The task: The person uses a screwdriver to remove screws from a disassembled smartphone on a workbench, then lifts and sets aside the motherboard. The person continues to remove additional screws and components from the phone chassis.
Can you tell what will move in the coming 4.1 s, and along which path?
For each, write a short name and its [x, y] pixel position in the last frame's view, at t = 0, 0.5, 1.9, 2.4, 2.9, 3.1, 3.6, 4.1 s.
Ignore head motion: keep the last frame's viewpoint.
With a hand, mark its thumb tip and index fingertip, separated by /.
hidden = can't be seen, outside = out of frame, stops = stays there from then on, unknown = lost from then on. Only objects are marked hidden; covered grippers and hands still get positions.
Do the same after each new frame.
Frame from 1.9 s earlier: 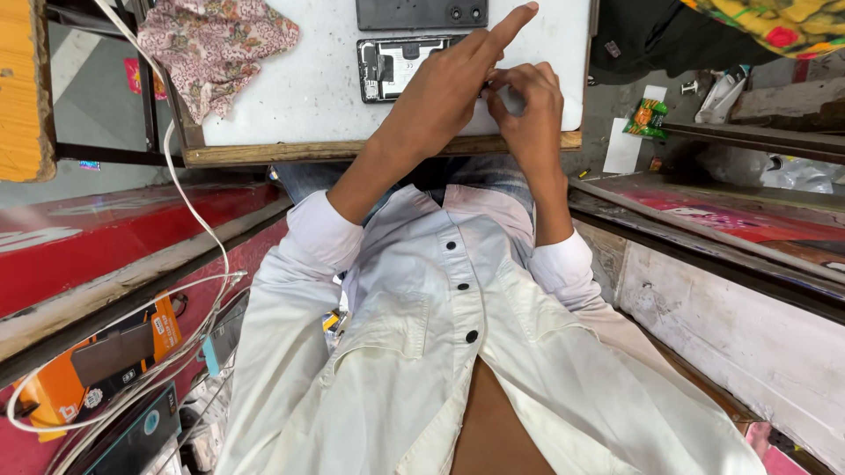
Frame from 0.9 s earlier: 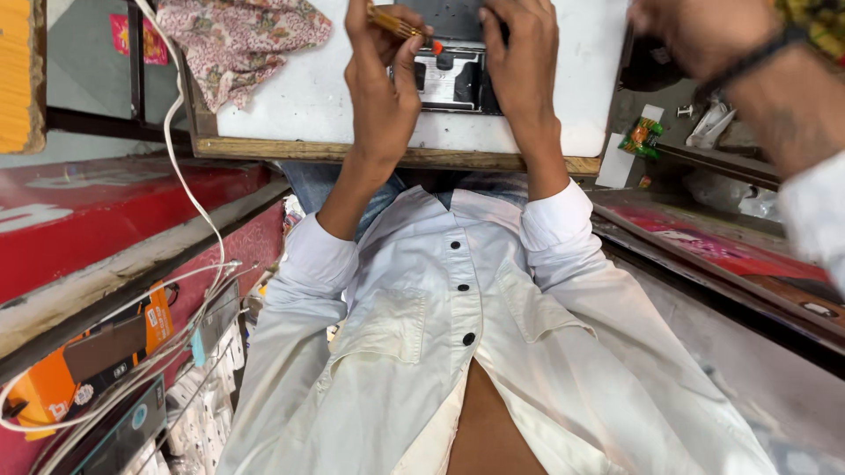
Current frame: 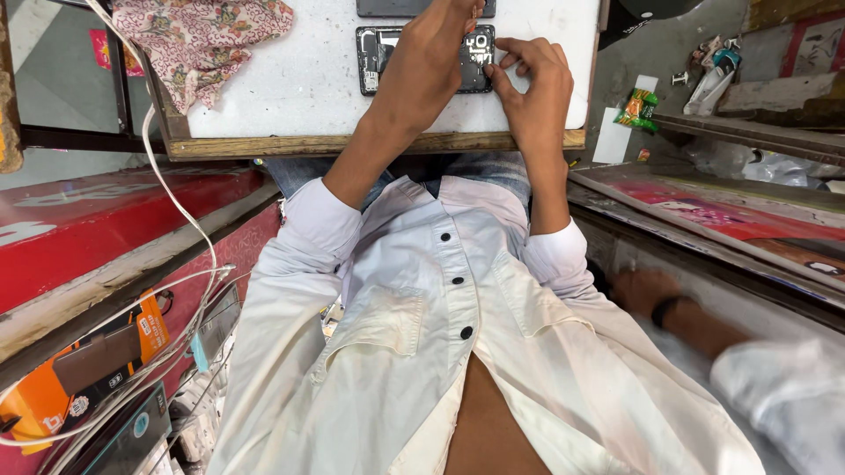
yellow precision screwdriver: [471, 16] hidden [471, 17] [478, 7] outside [483, 13] [476, 11] [469, 10]
opened smartphone chassis: [425, 61] [421, 57] [409, 82] [413, 83] [422, 69] [418, 79] [421, 58] [419, 66]
left hand: [455, 39]/outside [481, 29]/outside [477, 44]/outside [468, 63]/outside [471, 48]/outside [475, 44]/outside [475, 22]/outside [463, 15]/outside
right hand: [488, 70]/[497, 41] [481, 69]/[490, 40] [475, 83]/[488, 47] [481, 70]/[483, 42] [480, 62]/[487, 34] [476, 65]/[486, 38] [475, 56]/[483, 22] [477, 54]/[480, 26]

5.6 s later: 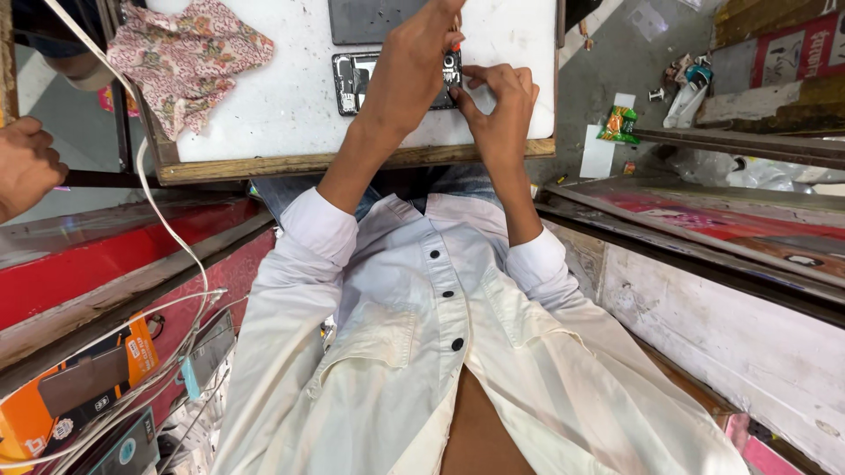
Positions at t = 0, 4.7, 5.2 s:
yellow precision screwdriver: [456, 29] [448, 42] [407, 30]
left hand: [450, 33]/outside [441, 43]/[448, 31] [395, 24]/[390, 21]
right hand: [452, 90]/[462, 69] [454, 69]/[456, 43] [428, 29]/[435, 23]

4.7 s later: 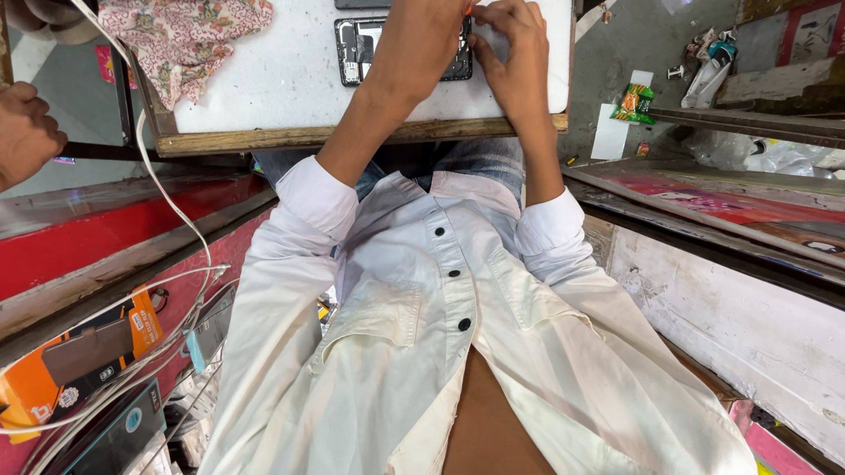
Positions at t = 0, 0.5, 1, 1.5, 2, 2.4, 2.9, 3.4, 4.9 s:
yellow precision screwdriver: [467, 11] outside [393, 10] [469, 21] [467, 22] hidden hidden hidden hidden
left hand: [459, 12]/outside outside outside [465, 14]/[467, 9] [457, 23]/[468, 15] [476, 25]/[489, 9] [480, 25]/outside [481, 43]/outside [484, 26]/outside
right hand: [471, 42]/[475, 14] outside outside [467, 70]/[479, 50] [463, 70]/[477, 51] [469, 69]/[479, 51] [470, 72]/[481, 52] [472, 71]/[481, 53] [477, 60]/[482, 57]

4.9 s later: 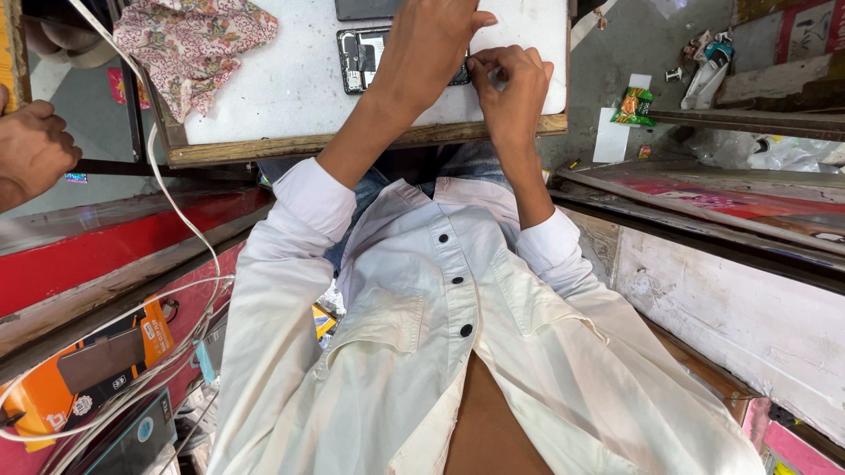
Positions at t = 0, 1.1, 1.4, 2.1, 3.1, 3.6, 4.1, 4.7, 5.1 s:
yellow precision screwdriver: hidden hidden [461, 22] hidden [448, 17] [385, 7] [363, 14] [322, 54] [280, 40]
right hand: [470, 65]/[475, 61] [471, 70]/[470, 43] [480, 70]/[470, 39] [476, 65]/[468, 40] [475, 54]/[473, 36] [449, 21]/[452, 11] unknown

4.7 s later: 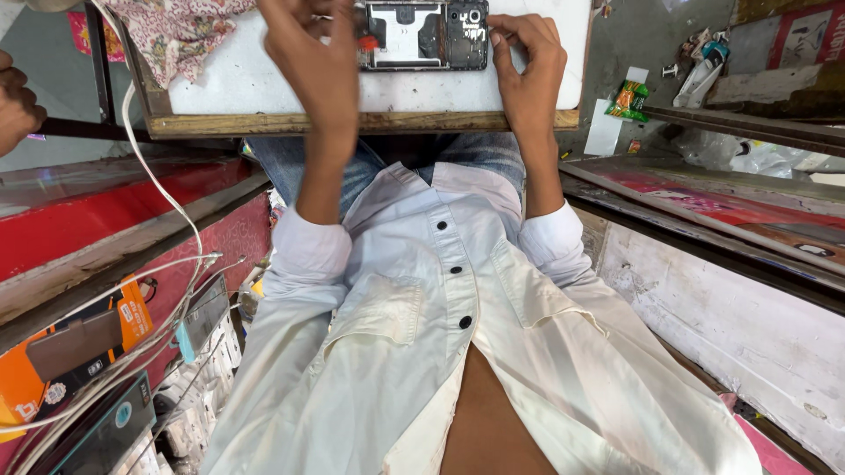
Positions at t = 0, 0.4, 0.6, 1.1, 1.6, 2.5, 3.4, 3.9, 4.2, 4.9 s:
yellow precision screwdriver: [346, 26] [291, 5] [289, 26] stops
opened smartphone chassis: [420, 36] [421, 33] [419, 35] [418, 33] [416, 33] [421, 36] [419, 36] [426, 53] [430, 50] [443, 44]
small black rectangular piece: [428, 36] [428, 36] [430, 36] [437, 37] [449, 27] [375, 48] hidden hidden hidden hidden
left hand: outside [336, 23]/outside [442, 46]/[416, 11] [447, 36]/[438, 35] [459, 35]/[447, 14] [389, 38]/[390, 16] [360, 26]/[345, 1] [387, 45]/[382, 26] [397, 44]/[389, 18] unknown
right hand: [493, 35]/[490, 19] [496, 34]/[491, 19] [496, 35]/[490, 20] [497, 35]/[492, 18] [490, 36]/[491, 17] [551, 1]/[542, 7] [495, 52]/[494, 40] [491, 53]/[492, 33] [483, 66]/[491, 22] [494, 34]/[511, 27]

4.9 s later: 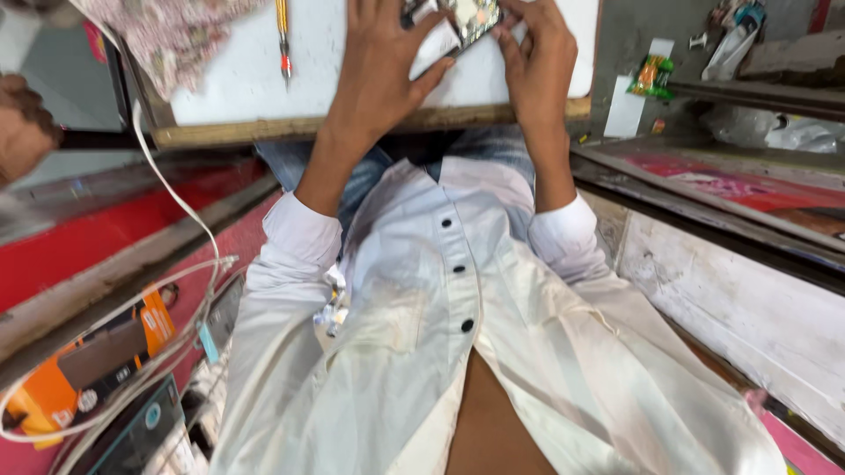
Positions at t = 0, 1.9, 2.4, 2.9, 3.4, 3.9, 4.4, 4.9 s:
yellow precision screwdriver: [283, 29] [283, 29] [283, 29] [283, 29] outside outside outside outside
opened smartphone chassis: [440, 32] [435, 26] [419, 33] [419, 27] stops
right hand: [495, 18]/[513, 10] [494, 32]/outside [507, 20]/[505, 7] unknown

